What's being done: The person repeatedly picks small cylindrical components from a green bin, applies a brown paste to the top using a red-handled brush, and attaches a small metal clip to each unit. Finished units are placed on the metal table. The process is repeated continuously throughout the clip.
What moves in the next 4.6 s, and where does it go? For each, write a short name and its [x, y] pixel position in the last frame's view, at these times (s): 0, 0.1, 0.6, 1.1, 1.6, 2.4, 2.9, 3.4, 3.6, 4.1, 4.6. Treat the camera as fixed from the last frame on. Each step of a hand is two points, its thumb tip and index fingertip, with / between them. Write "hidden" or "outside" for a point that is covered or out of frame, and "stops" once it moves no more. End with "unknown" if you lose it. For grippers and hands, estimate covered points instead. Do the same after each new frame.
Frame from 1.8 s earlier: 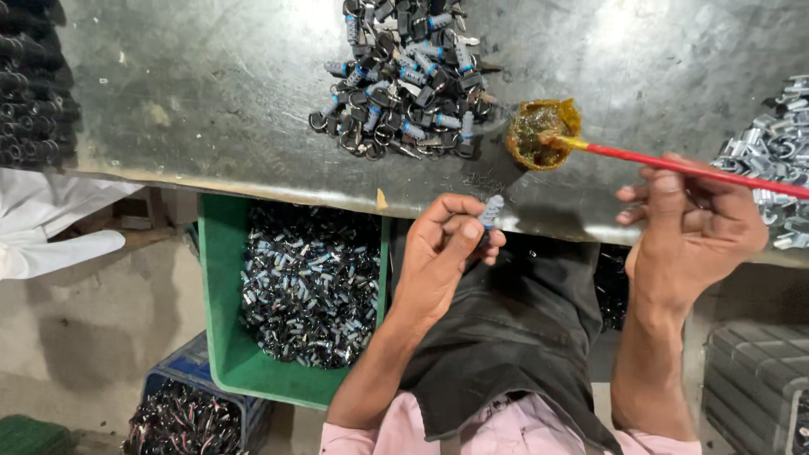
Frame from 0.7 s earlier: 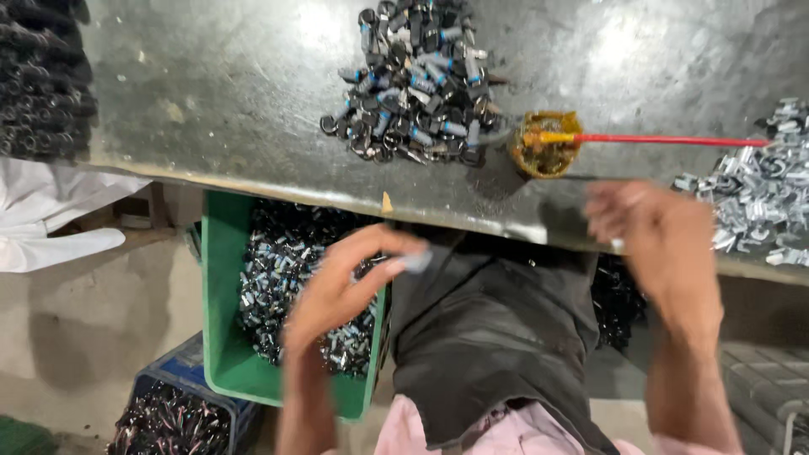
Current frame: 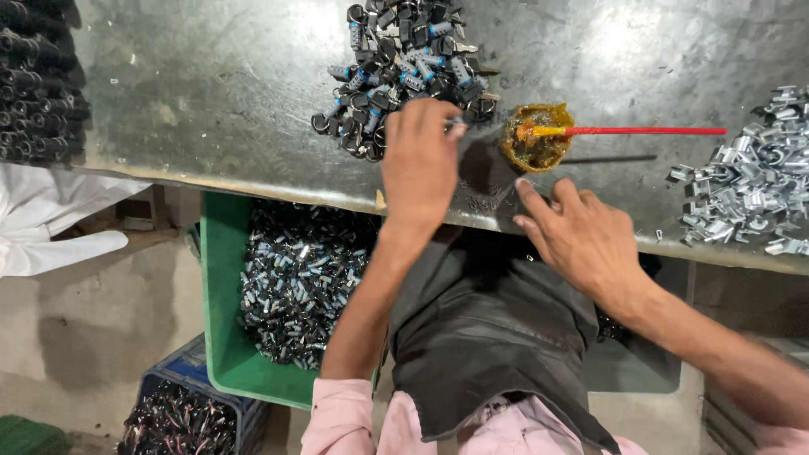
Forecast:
red-handled brush: [623, 130] [623, 130] [623, 130] [623, 130] [623, 130] [623, 130] [623, 130] [623, 130] [665, 155] [657, 151] [620, 140]
grey lock cylinder with key: [451, 124] [415, 129] [434, 223] [458, 228] [460, 233] [494, 241] [498, 245] [492, 236] [494, 186] [495, 184] hidden
left hand: [460, 130]/[450, 115] [420, 126]/[418, 117] [423, 204]/[449, 226] [462, 228]/[478, 215] [457, 240]/[468, 228] [484, 252]/[494, 237] [486, 253]/[501, 240] [476, 248]/[485, 230] [475, 191]/[487, 184] [474, 185]/[491, 178] [410, 192]/[412, 180]
right hand: [526, 227]/[524, 189] [526, 240]/[537, 199] [547, 219]/[544, 209] [556, 214]/[555, 200] [519, 227]/[527, 183] [508, 252]/[516, 243] [512, 254]/[522, 244] [622, 172]/[609, 146] [680, 152]/[677, 151] [678, 151]/[664, 151] [546, 243]/[546, 212]

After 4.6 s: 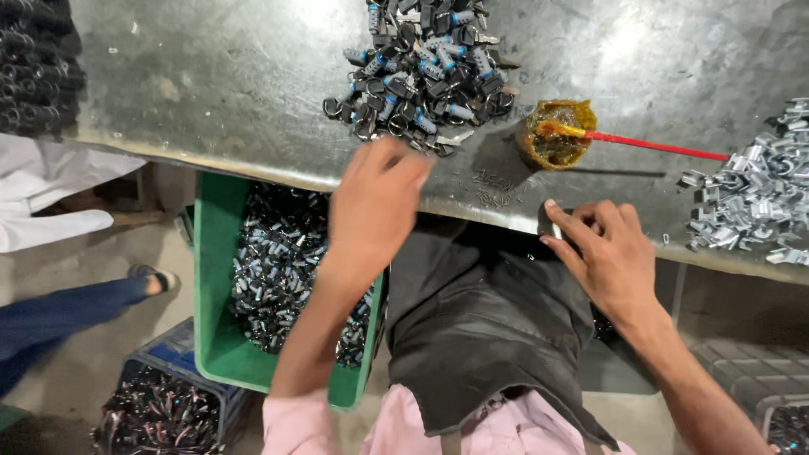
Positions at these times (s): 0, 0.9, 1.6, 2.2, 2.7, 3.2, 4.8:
red-handled brush: [638, 143] [638, 143] [638, 143] [638, 143] [638, 143] [681, 175] [623, 161]
grey lock cylinder with key: hidden [348, 117] [479, 232] [487, 237] [497, 246] [508, 181] hidden
left hand: [418, 185]/[421, 172] [352, 121]/[349, 121] [472, 239]/[485, 226] [474, 242]/[491, 229] [485, 247]/[506, 236] [491, 186]/[501, 176] [457, 112]/[483, 87]
right hand: [549, 242]/[551, 212] [531, 254]/[534, 243] [492, 243]/[503, 234] [501, 247]/[514, 239] [512, 253]/[535, 230] [683, 174]/[682, 168] [490, 265]/[464, 241]

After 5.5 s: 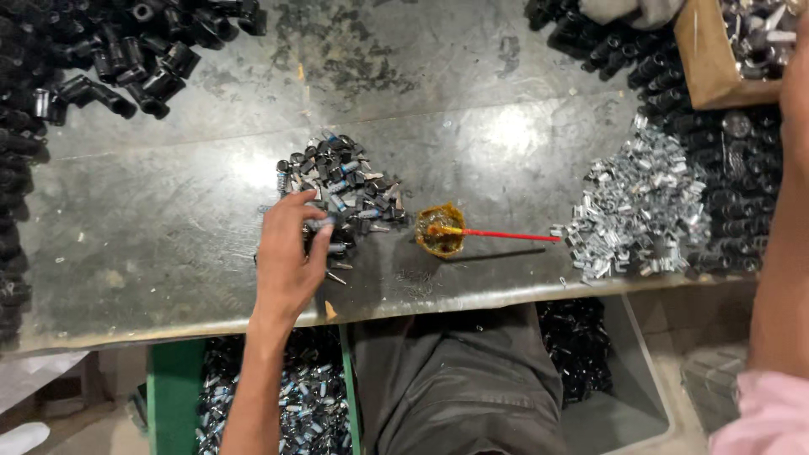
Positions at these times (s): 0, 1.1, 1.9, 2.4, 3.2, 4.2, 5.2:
red-handled brush: [496, 234] [496, 234] [496, 234] [496, 234] [544, 244] [481, 238] [481, 238]
grey lock cylinder with key: [319, 224] [335, 331] [432, 321] [434, 322] [430, 270] hidden hidden
left hand: [323, 228]/[316, 217] [334, 340]/[340, 314] [424, 335]/[429, 317] [426, 336]/[432, 319] [418, 276]/[427, 268] [345, 301]/[345, 290] [451, 266]/[452, 268]
right hand: [765, 33]/[766, 11] [459, 299]/[447, 274] [446, 327]/[449, 319] [449, 326]/[454, 318] [547, 241]/[549, 237] [468, 313]/[455, 282] [496, 281]/[499, 276]

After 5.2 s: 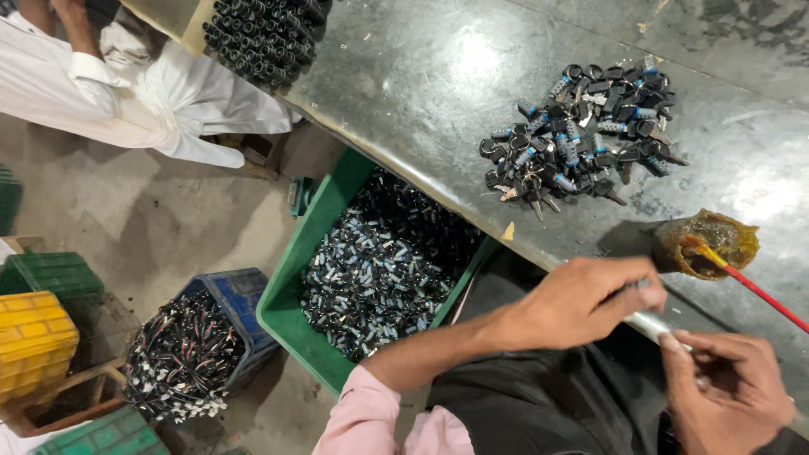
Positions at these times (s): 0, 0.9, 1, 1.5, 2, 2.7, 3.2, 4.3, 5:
red-handled brush: [751, 286] [751, 286] [751, 286] [751, 286] [751, 286] outside [753, 318] stops
grey lock cylinder with key: [638, 287] [549, 255] [538, 268] [561, 308] [573, 333] [625, 272] hidden hidden hidden
grey lock cylinder with key: hidden hidden hidden hidden hidden hidden hidden [553, 158] [580, 294]
left hand: [653, 292]/[647, 294] [557, 260]/[564, 244] [544, 274]/[566, 262] [550, 310]/[568, 303] [565, 325]/[587, 322] [603, 269]/[617, 269] [450, 267]/[448, 259] [554, 172]/[556, 155] [567, 300]/[583, 294]
right hand: [669, 341]/[680, 340] [592, 307]/[601, 305] [582, 311]/[593, 309] [569, 324]/[581, 315] [602, 344]/[637, 323] outside [545, 299]/[557, 267] [588, 289]/[598, 287] [589, 312]/[603, 305]

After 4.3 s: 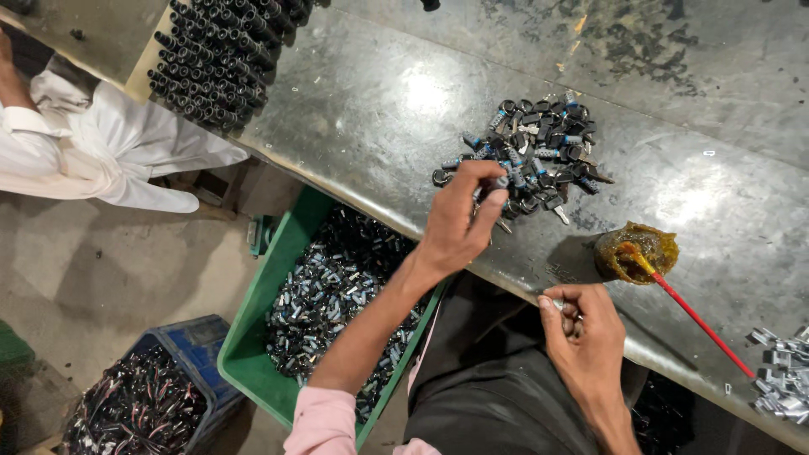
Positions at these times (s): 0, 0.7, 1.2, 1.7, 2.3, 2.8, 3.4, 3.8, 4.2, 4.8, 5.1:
red-handled brush: [686, 310] [686, 310] [713, 332] [736, 350] [682, 310] [682, 310] [682, 310] [682, 310] [723, 334] [734, 324] [674, 313]
grey lock cylinder with key: [498, 183] [538, 307] [554, 290] [574, 285] hidden hidden hidden hidden hidden hidden hidden
grey lock cylinder with key: hidden hidden hidden hidden hidden [456, 230] [533, 319] [537, 331] [560, 297] [569, 284] hidden
left hand: [501, 196]/[501, 180] [526, 314]/[540, 306] [539, 298]/[548, 288] [556, 283]/[567, 283] [493, 186]/[510, 167] [464, 222]/[467, 220] [521, 323]/[530, 319] [523, 327]/[536, 325] [545, 299]/[552, 294] [548, 276]/[566, 277] [444, 286]/[441, 273]
right hand: [546, 302]/[555, 298] [548, 323]/[560, 316] [714, 338]/[712, 322] [734, 342]/[724, 335] [528, 327]/[531, 303] [502, 310]/[508, 284] [541, 335]/[552, 329] [544, 347]/[562, 336] [734, 355]/[728, 341] [741, 339]/[720, 337] [588, 350]/[585, 334]

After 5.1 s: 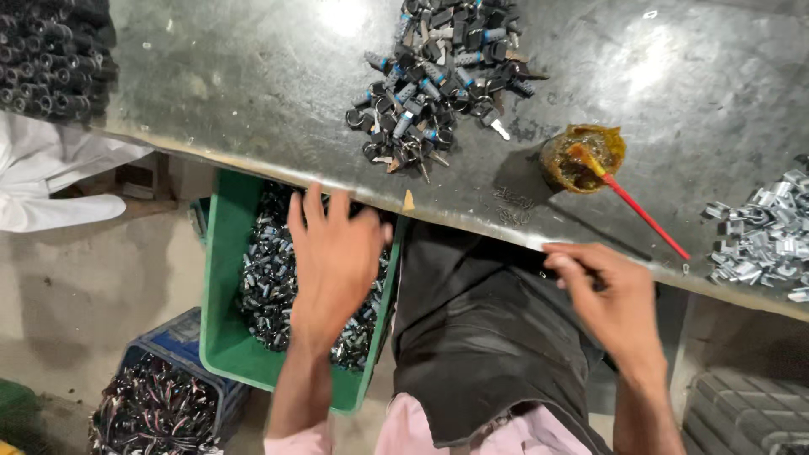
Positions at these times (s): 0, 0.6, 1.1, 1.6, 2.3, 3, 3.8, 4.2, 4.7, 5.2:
red-handled brush: [629, 202] [629, 202] [629, 202] [629, 202] [629, 202] [681, 215] [648, 193] stops
grey lock cylinder with key: hidden hidden [439, 208] [462, 223] [493, 243] [514, 225] [456, 259] hidden hidden hidden
grey lock cylinder with key: hidden hidden hidden hidden hidden hidden hidden hidden [437, 131] [450, 236]
left hand: [398, 235]/[392, 222] [423, 132]/[404, 119] [449, 215]/[456, 210] [477, 225]/[470, 228] [482, 249]/[495, 240] [496, 231]/[503, 221] [446, 252]/[477, 235] [395, 201]/[395, 185] [441, 142]/[433, 122] [440, 228]/[464, 231]
right hand: [554, 257]/[549, 242] [468, 236]/[475, 198] [492, 252]/[497, 240] [489, 242]/[494, 231] [503, 255]/[514, 247] [687, 221]/[679, 209] [577, 240]/[571, 229] [463, 240]/[460, 207] [470, 239]/[481, 233] [512, 259]/[517, 255]

